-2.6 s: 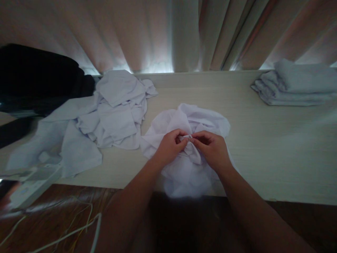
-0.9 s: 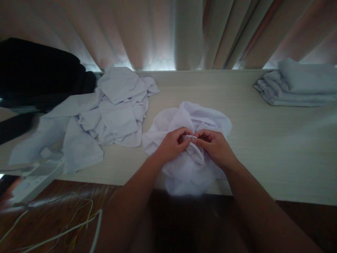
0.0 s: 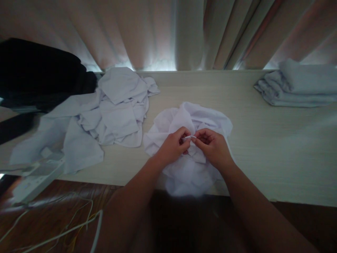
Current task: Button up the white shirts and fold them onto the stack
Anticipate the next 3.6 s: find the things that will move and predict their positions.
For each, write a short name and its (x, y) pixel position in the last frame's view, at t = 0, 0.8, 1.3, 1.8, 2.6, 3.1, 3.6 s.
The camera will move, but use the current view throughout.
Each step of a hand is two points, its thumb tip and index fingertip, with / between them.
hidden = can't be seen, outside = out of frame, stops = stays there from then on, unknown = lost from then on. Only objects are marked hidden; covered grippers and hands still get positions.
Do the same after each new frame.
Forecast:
left hand: (192, 140)/(191, 140) (192, 136)/(191, 138) (188, 139)/(191, 139) (190, 141)/(190, 141) (194, 145)/(189, 144) (192, 136)/(189, 139) (186, 133)/(187, 132)
right hand: (191, 138)/(193, 138) (193, 137)/(194, 138) (193, 137)/(194, 138) (194, 139)/(196, 139) (195, 143)/(194, 142) (194, 137)/(195, 137) (199, 137)/(195, 135)

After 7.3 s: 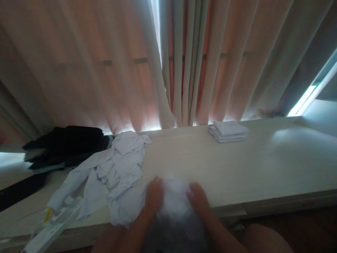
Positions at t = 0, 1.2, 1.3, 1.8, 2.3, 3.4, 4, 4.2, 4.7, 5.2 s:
white long-sleeved button-up shirt: (171, 211) (171, 220) (171, 221) (172, 219) (170, 220) (159, 230) (179, 211) (176, 218) (181, 217) (180, 179)
left hand: (162, 186)/(164, 181) (164, 197)/(169, 196) (163, 198)/(170, 198) (169, 196)/(173, 191) (167, 196)/(166, 190) (154, 192)/(153, 185) (147, 180)/(147, 181) (148, 179)/(148, 178) (140, 186)/(138, 190) (156, 144)/(155, 142)
right hand: (189, 192)/(188, 189) (190, 190)/(188, 190) (190, 190)/(188, 189) (190, 190)/(188, 189) (187, 201)/(188, 195) (190, 212)/(189, 208) (203, 182)/(206, 180) (213, 212)/(219, 207) (223, 198)/(227, 199) (206, 144)/(212, 144)

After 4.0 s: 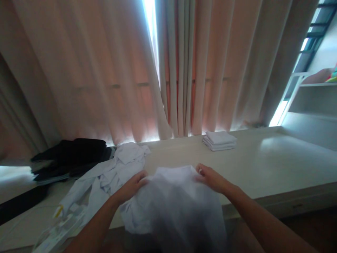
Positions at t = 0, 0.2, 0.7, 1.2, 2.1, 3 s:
white long-sleeved button-up shirt: (176, 205) (174, 213) (178, 212) (178, 185) (182, 194) (185, 184)
left hand: (149, 180)/(149, 182) (150, 180)/(149, 181) (144, 187)/(141, 192) (155, 153)/(154, 151) (161, 176)/(161, 171) (162, 178)/(162, 172)
right hand: (195, 180)/(198, 179) (206, 208)/(211, 204) (214, 196)/(217, 196) (200, 152)/(204, 152) unknown

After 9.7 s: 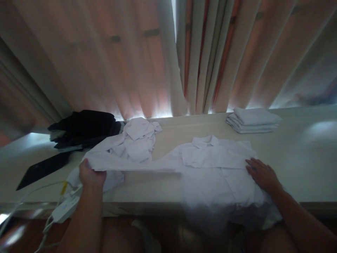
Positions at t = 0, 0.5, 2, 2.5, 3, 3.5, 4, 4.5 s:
white long-sleeved button-up shirt: (219, 179) (228, 180) (217, 181) (204, 181) (199, 180) (199, 180) (197, 180) (195, 179)
right hand: (248, 167)/(247, 161) (203, 169)/(211, 149) (257, 152)/(262, 151) (234, 155)/(233, 151) (225, 160)/(222, 152) (223, 160)/(222, 153) (220, 157)/(218, 150) (208, 153)/(206, 146)

